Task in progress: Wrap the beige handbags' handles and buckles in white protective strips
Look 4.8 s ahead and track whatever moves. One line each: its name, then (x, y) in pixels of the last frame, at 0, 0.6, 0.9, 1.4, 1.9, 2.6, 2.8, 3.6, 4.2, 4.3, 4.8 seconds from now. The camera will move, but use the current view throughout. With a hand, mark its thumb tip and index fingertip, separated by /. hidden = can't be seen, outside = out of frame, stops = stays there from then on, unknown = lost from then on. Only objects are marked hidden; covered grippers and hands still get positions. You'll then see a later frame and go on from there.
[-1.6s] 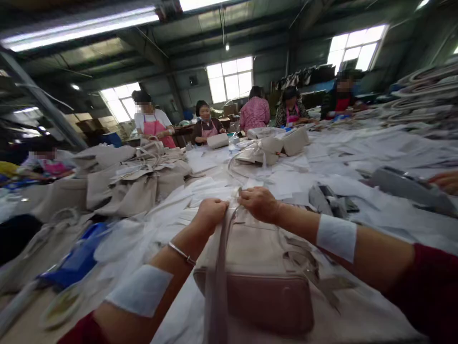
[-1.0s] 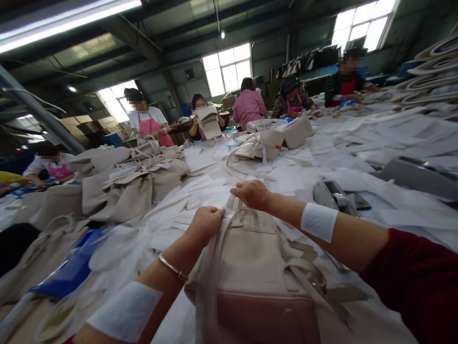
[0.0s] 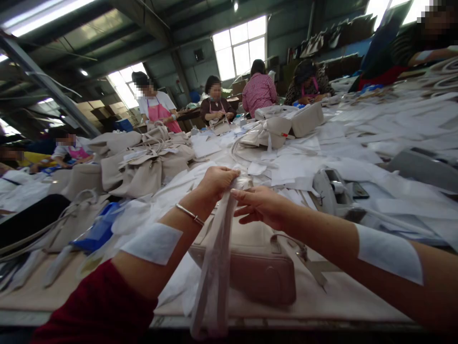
beige handbag with gold zipper: (249, 256) (241, 281) (226, 299) (224, 306) (224, 306) (219, 312) (223, 319) (221, 332) (235, 318) (235, 323) (231, 311)
translucent white strap sleeves: (223, 229) (217, 238) (203, 248) (195, 257) (196, 257) (189, 270) (197, 262) (195, 271) (207, 260) (205, 260) (211, 270)
left hand: (242, 171)/(239, 175) (218, 235)/(223, 247) (209, 211)/(215, 227) (207, 229)/(211, 245) (202, 231)/(209, 248) (197, 240)/(206, 249) (200, 274)/(212, 279) (189, 264)/(207, 268) (217, 254)/(223, 255) (215, 258)/(222, 255) (185, 262)/(197, 265)
right hand: (229, 195)/(228, 202) (217, 187)/(210, 184) (191, 202)/(188, 202) (183, 214)/(179, 213) (186, 208)/(182, 209) (181, 215)/(182, 219) (187, 217)/(183, 218) (188, 216)/(185, 219) (197, 224)/(200, 225) (195, 226)/(197, 225) (213, 216)/(204, 218)

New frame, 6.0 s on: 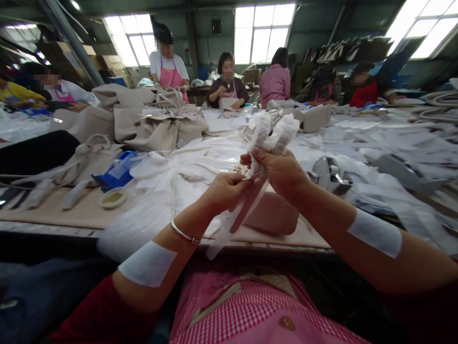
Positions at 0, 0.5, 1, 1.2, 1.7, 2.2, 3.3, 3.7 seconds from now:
translucent white strap sleeves: (256, 177) (245, 178) (244, 198) (249, 188) (251, 187) (256, 180) (248, 183) (252, 182)
left hand: (256, 182)/(254, 193) (258, 182)/(254, 194) (253, 199)/(252, 208) (257, 202)/(253, 209) (255, 200)/(255, 211) (261, 193)/(259, 206) (258, 192)/(255, 197) (251, 196)/(252, 207)
right hand: (250, 149)/(252, 150) (254, 140)/(250, 146) (258, 141)/(249, 149) (261, 138)/(251, 150) (244, 168)/(246, 168) (247, 169)/(248, 169) (238, 174)/(237, 178) (243, 168)/(244, 171)

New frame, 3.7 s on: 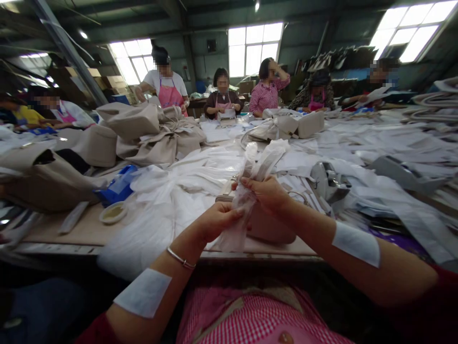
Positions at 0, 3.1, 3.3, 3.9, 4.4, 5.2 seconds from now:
beige handbag with gold zipper: (266, 222) (278, 190) (270, 194) (260, 201) (264, 201) (266, 191)
translucent white strap sleeves: (248, 193) (245, 197) (238, 214) (247, 235) (252, 225) (252, 225)
left hand: (247, 207)/(249, 218) (250, 201)/(249, 202) (246, 243)/(251, 231) (286, 194)/(287, 177) (290, 161)/(286, 166) (296, 171)/(288, 167)
right hand: (238, 180)/(239, 182) (324, 201)/(318, 189) (325, 194)/(318, 186) (297, 189)/(295, 185) (289, 181)/(283, 179) (287, 162)/(286, 167)

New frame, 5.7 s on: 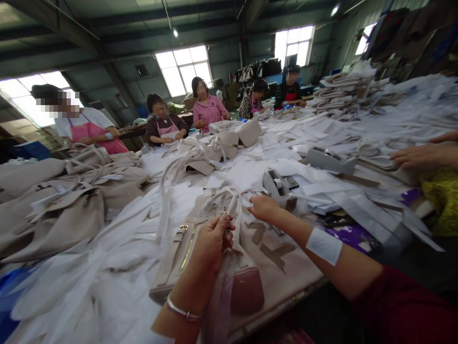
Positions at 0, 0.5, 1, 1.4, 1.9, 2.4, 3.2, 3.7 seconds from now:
beige handbag with gold zipper: (209, 258) (208, 266) (200, 286) (196, 295) (202, 301) (202, 294) (198, 285) (203, 274)
small white wrapping sheet: hidden (243, 184) (241, 196) (230, 207) (241, 208) (243, 215) (243, 220) (247, 220)
left hand: (231, 214)/(233, 219) (226, 218)/(225, 213) (226, 220)/(232, 213) (225, 215)/(230, 203) (238, 226)/(216, 187) unknown
right hand: (249, 208)/(250, 206) (248, 200)/(251, 199) (249, 202)/(244, 196) (237, 228)/(227, 214) (239, 218)/(239, 218) (242, 213)/(243, 212) (249, 209)/(243, 216) (241, 227)/(242, 222)

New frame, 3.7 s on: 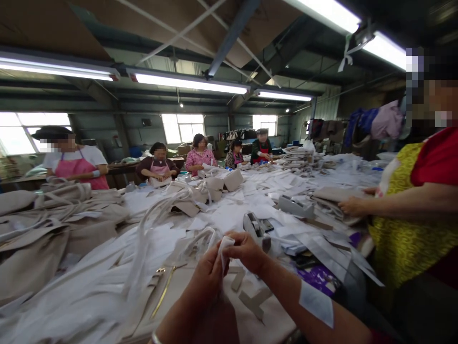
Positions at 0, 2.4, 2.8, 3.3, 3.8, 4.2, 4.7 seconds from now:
beige handbag with gold zipper: (186, 301) (184, 312) (178, 310) (178, 313) (179, 311) (177, 322) (179, 320)
small white wrapping sheet: (226, 248) (226, 249) (228, 249) (236, 254) (231, 252) (223, 252) (231, 256)
left hand: (227, 252)/(230, 261) (229, 250)/(230, 257) (234, 257)/(234, 261) (233, 262)/(236, 248) (231, 256)/(234, 255) (223, 250)/(231, 253) (226, 259)/(235, 270)
right hand: (221, 253)/(222, 251) (265, 247)/(270, 256) (234, 247)/(239, 259) (238, 256)/(244, 268) (234, 254)/(236, 254) (229, 251)/(230, 259) (235, 245)/(238, 249)

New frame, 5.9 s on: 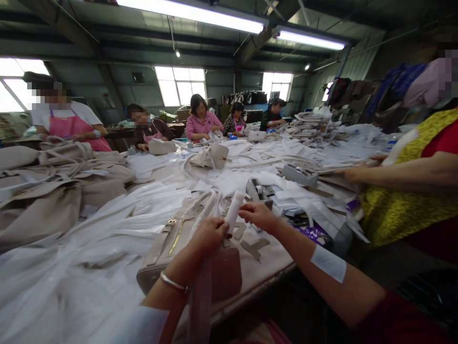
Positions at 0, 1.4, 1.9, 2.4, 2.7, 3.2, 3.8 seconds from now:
beige handbag with gold zipper: (190, 250) (189, 254) (189, 254) (189, 258) (189, 261) (197, 265) (185, 273)
small white wrapping sheet: (234, 209) (240, 211) (240, 210) (231, 208) (227, 209) (222, 218) hidden
left hand: (229, 225)/(231, 236) (229, 230)/(229, 233) (229, 229)/(231, 226) (228, 223)/(231, 228) (225, 224)/(231, 229) (179, 220)/(174, 220) (161, 227)/(157, 227)
right hand: (241, 209)/(242, 210) (232, 220)/(235, 230) (231, 222)/(234, 231) (228, 222)/(231, 222) (227, 223)/(232, 230) (229, 219)/(236, 230) (169, 241)/(173, 233)

